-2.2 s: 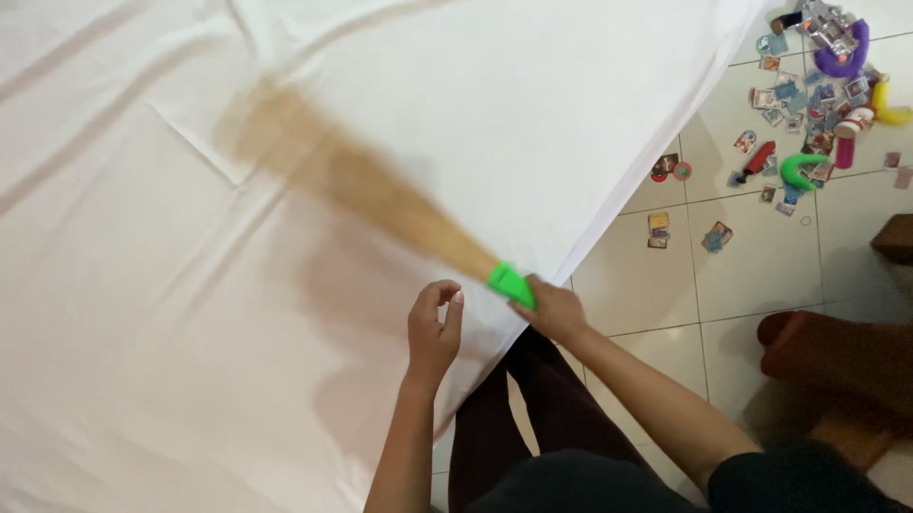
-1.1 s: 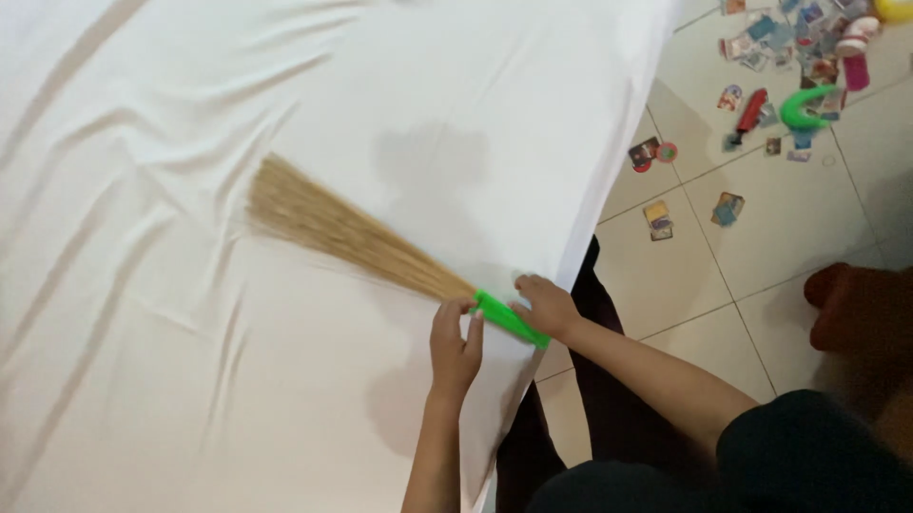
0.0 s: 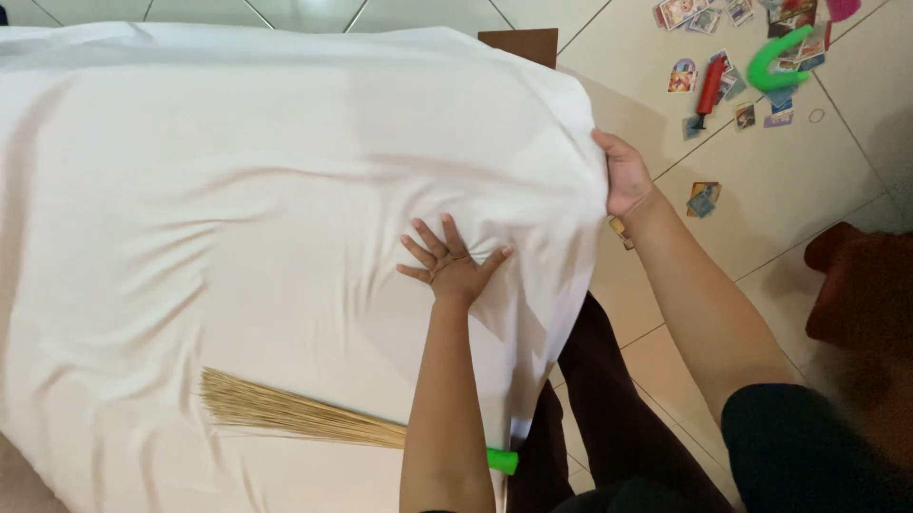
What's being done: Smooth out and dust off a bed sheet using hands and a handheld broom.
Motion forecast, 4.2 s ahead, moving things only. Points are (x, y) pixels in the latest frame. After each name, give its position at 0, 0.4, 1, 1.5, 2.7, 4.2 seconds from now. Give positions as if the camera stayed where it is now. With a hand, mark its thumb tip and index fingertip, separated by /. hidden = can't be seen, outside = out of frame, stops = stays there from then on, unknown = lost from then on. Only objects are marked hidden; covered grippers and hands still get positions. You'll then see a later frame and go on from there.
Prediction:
straw hand broom with green handle: (354, 427) (354, 427) (354, 427) (354, 427) (354, 427) outside
white bed sheet: (278, 278) (281, 275) (276, 282) (259, 288) (303, 333) (267, 435)
left hand: (510, 253)/(438, 216) (512, 253)/(439, 215) (514, 258)/(441, 220) (515, 259)/(446, 219) (535, 238)/(470, 192) outside
right hand: (585, 135)/(553, 135) (608, 135)/(563, 127) (576, 98)/(584, 73) (534, 80)/(528, 77) (502, 116)/(502, 62) (507, 485)/(495, 472)

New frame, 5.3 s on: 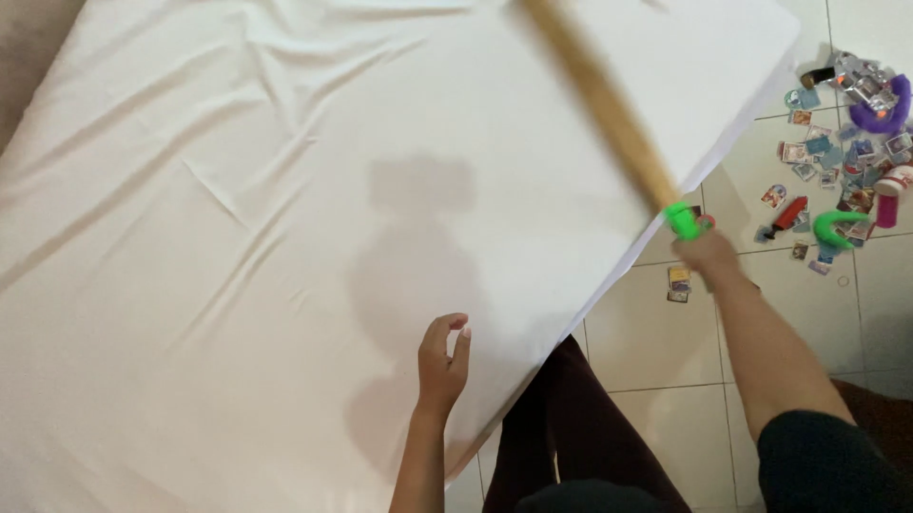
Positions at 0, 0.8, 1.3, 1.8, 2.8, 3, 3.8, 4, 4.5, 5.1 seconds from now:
straw hand broom with green handle: (622, 131) (583, 77) (384, 235) outside (330, 10) (349, 62) outside outside outside (753, 69)
left hand: (465, 331)/(465, 321) (457, 258)/(457, 250) (449, 243)/(449, 237) (433, 226)/(418, 217) (455, 223)/(379, 230) (450, 223)/(376, 230) (454, 218)/(382, 205) (452, 220)/(379, 206) (424, 203)/(344, 203) (394, 220)/(343, 212)
right hand: (676, 247)/(694, 251) (643, 187)/(675, 204) (522, 254)/(521, 242) (587, 52)/(597, 59) (467, 70)/(471, 57) (471, 51)/(484, 38) outside (476, 37)/(509, 21) (591, 4)/(604, 27) (739, 217)/(759, 230)

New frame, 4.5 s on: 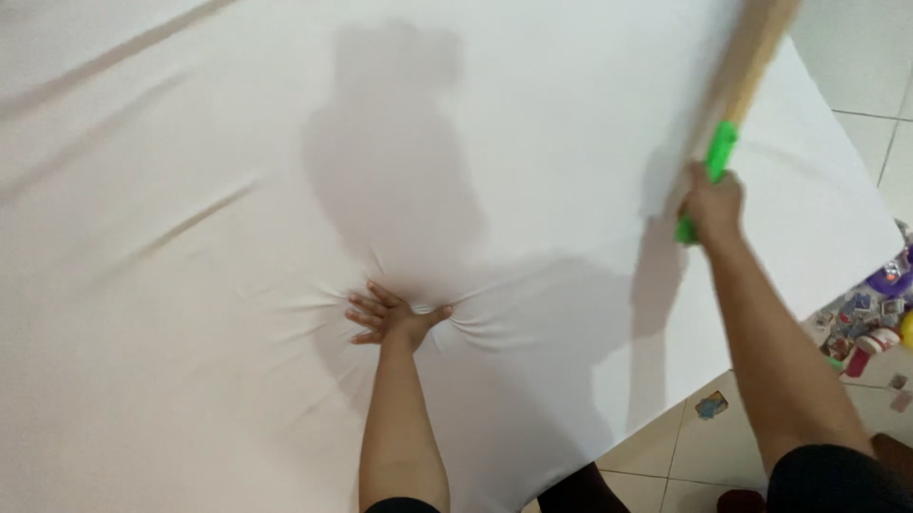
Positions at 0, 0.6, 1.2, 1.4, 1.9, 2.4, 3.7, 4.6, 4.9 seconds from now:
straw hand broom with green handle: (747, 71) (817, 282) (372, 485) (352, 485) (300, 409) (358, 241) (217, 310) outside outside
left hand: (455, 311)/(366, 283) (416, 315)/(364, 295) (356, 470)/(319, 450) outside outside outside outside outside outside
right hand: (693, 163)/(696, 187) (750, 392)/(762, 407) (504, 503)/(503, 488) (513, 477)/(505, 457) (412, 462)/(422, 445) (448, 351)/(464, 341) (315, 392)/(329, 373) outside/(300, 509) outside

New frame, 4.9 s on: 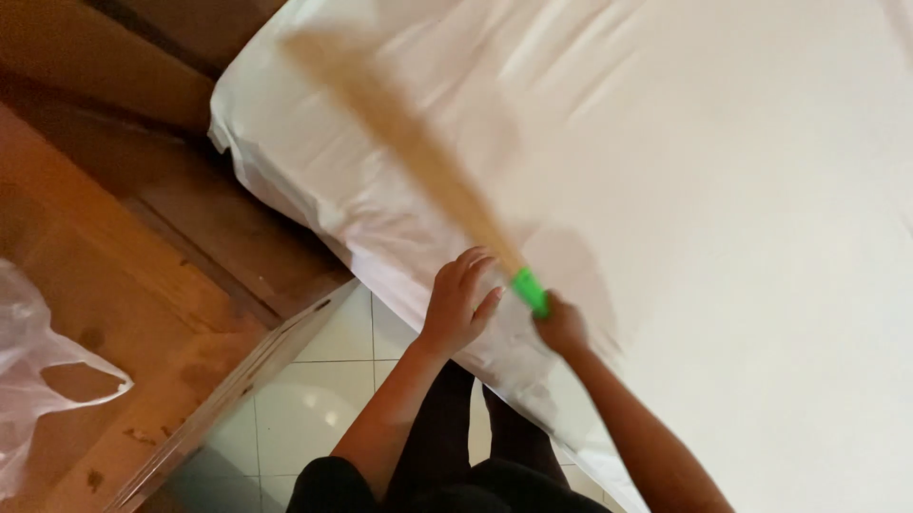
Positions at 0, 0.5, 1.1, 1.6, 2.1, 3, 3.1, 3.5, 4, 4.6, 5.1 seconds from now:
straw hand broom with green handle: (439, 178) (432, 169) (630, 180) (526, 269) (373, 446) (459, 444) (632, 437) (559, 453) outside outside outside
left hand: (500, 290)/(492, 256) (470, 282)/(457, 250) (490, 320)/(483, 289) (513, 394)/(507, 366) (500, 472)/(491, 443) outside outside outside outside outside outside
right hand: (537, 312)/(545, 299) (513, 289)/(517, 278) (564, 276)/(564, 280) (584, 373)/(597, 369) (516, 465)/(519, 450) (578, 496)/(582, 471) (634, 477)/(648, 478) (572, 503)/(579, 488) outside outside outside

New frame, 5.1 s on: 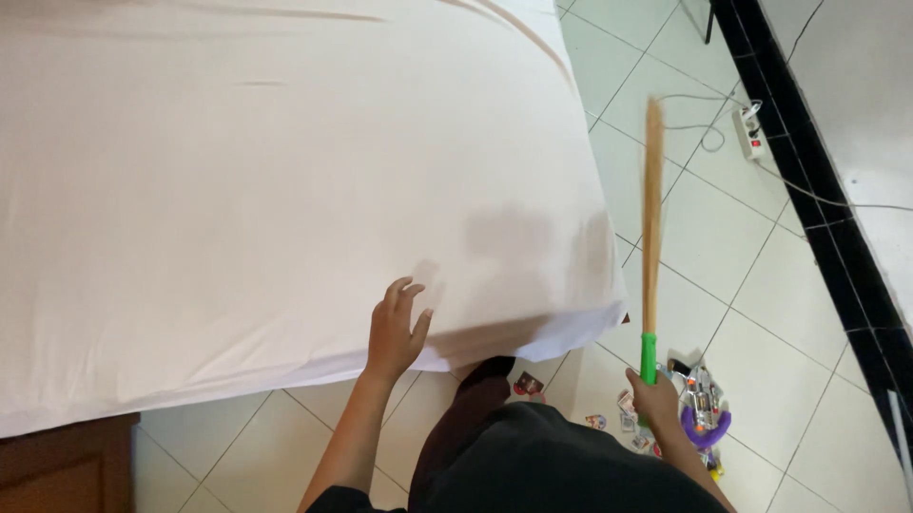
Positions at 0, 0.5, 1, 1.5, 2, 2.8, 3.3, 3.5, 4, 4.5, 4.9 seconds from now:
straw hand broom with green handle: (652, 256) (553, 162) (645, 149) (608, 142) (509, 116) (461, 117) (469, 85) stops
white bed sheet: (292, 178) (292, 178) (292, 178) (292, 178) (292, 178) (292, 178) (431, 27) (437, 47) outside outside outside
left hand: (430, 311)/(421, 287) (512, 253)/(503, 237) (672, 179)/(670, 179) (645, 158)/(639, 154) (524, 121)/(528, 121) (518, 128)/(505, 152) outside outside outside outside outside
right hand: (628, 369)/(640, 384) (607, 279)/(615, 263) (766, 210)/(744, 180) (813, 110)/(785, 122) (713, 2)/(698, 13) outside outside outside outside outside outside

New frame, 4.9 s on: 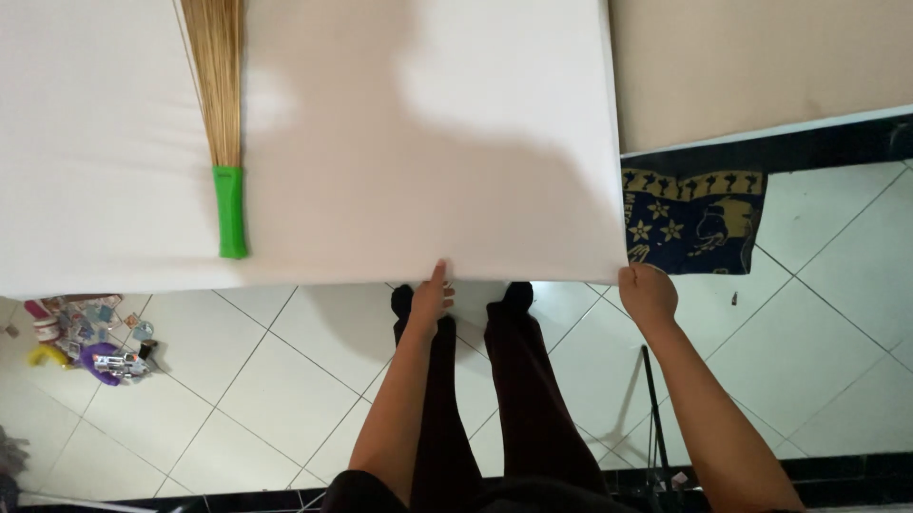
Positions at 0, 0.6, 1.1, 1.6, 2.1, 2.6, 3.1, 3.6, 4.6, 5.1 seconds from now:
straw hand broom with green handle: (222, 93) (222, 93) (222, 93) (224, 81) (280, 127) (197, 217) (467, 165) (470, 100) outside outside
white bed sheet: (314, 128) (302, 130) (285, 124) (300, 87) stops
left hand: (445, 266)/(446, 279) (440, 259)/(450, 275) (453, 283)/(449, 292) (259, 227)/(220, 207) (338, 278)/(332, 261) (231, 306)/(239, 289) (275, 318)/(279, 303) (209, 307)/(215, 294) (275, 141)/(273, 129) (243, 104)/(241, 95)
right hand: (627, 269)/(628, 286) (625, 269)/(624, 282) (610, 264)/(623, 270) (483, 254)/(493, 258) (351, 259)/(348, 261) (310, 313)/(338, 301) (441, 314)/(454, 318) (467, 238)/(477, 254) (428, 133)/(437, 151) (456, 74)/(463, 100)

